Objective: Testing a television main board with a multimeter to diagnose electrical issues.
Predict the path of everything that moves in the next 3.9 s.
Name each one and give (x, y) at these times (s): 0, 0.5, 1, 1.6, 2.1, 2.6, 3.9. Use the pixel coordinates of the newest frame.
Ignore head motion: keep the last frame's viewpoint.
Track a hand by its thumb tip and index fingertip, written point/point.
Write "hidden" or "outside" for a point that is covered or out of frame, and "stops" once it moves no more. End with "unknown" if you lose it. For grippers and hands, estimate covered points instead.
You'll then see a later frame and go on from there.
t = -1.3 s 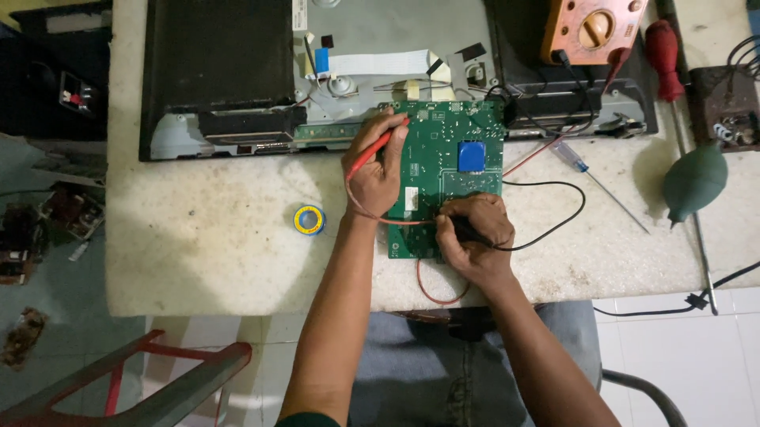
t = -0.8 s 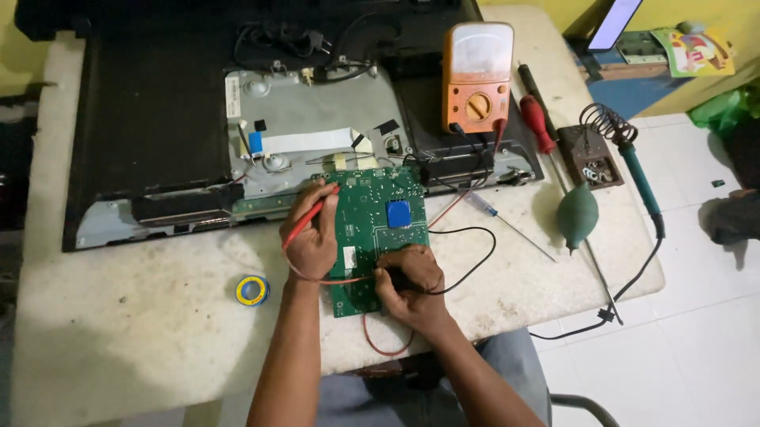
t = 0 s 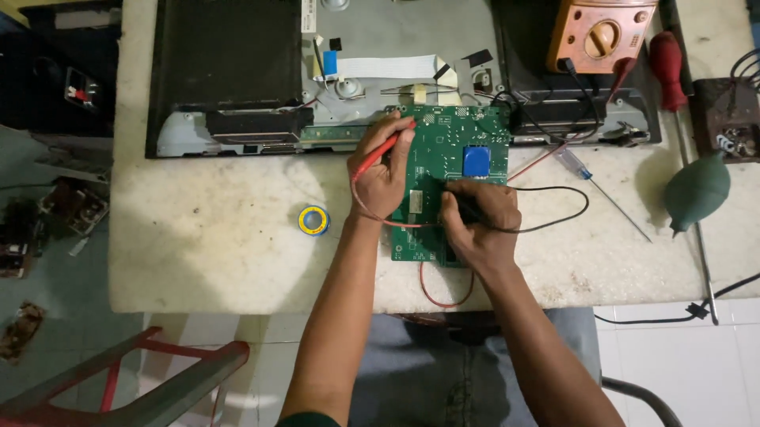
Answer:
right hand: (445, 196)/(447, 187) (446, 197)/(448, 188) (447, 195)/(448, 187) (446, 197)/(446, 188) (448, 197)/(447, 187) (444, 195)/(445, 183) (464, 194)/(464, 190)

